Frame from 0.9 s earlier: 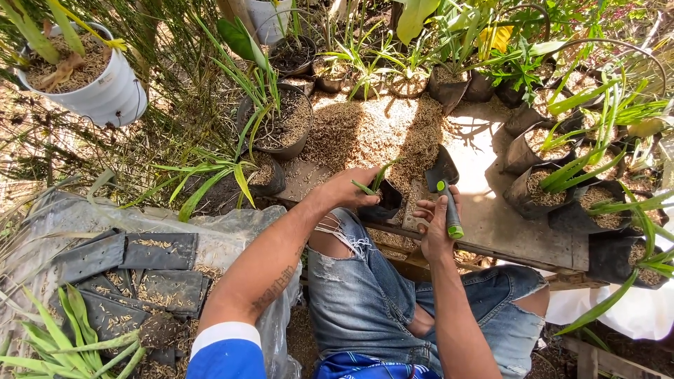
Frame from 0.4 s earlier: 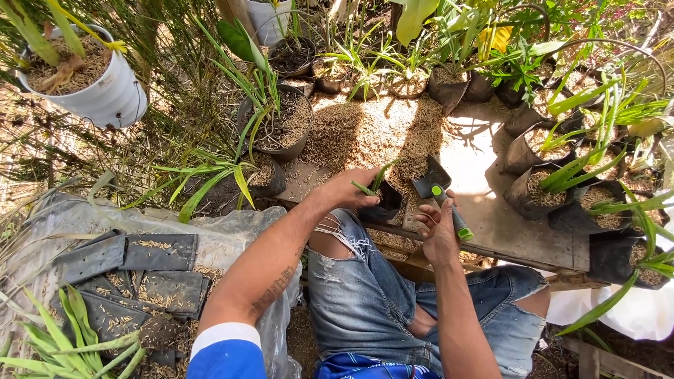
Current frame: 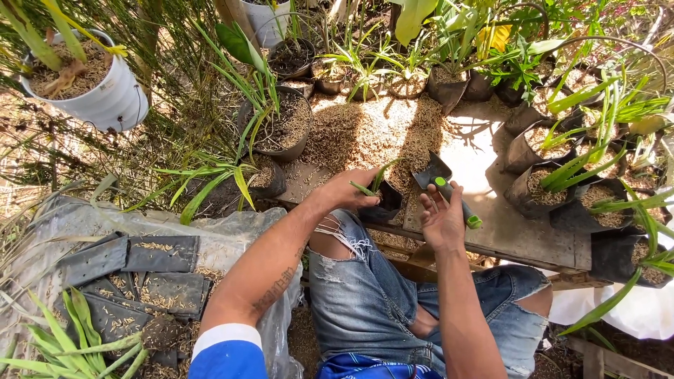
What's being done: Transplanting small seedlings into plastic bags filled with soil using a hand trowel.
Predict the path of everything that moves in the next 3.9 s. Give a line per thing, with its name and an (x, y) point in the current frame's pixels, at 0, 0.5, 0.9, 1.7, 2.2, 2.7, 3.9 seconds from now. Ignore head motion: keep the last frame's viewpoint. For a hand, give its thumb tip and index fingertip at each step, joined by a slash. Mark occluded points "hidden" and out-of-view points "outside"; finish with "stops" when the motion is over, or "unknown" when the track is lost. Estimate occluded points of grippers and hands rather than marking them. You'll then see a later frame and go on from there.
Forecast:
black hand trowel with green accents: (442, 186) (451, 199) (453, 203) (457, 210) (452, 212) (448, 210) (417, 214)
right hand: (462, 188)/(452, 184) (479, 207)/(463, 200) (489, 211)/(467, 204) (500, 215)/(470, 206) (493, 213)/(464, 205) (484, 208)/(458, 202) (402, 224)/(409, 204)

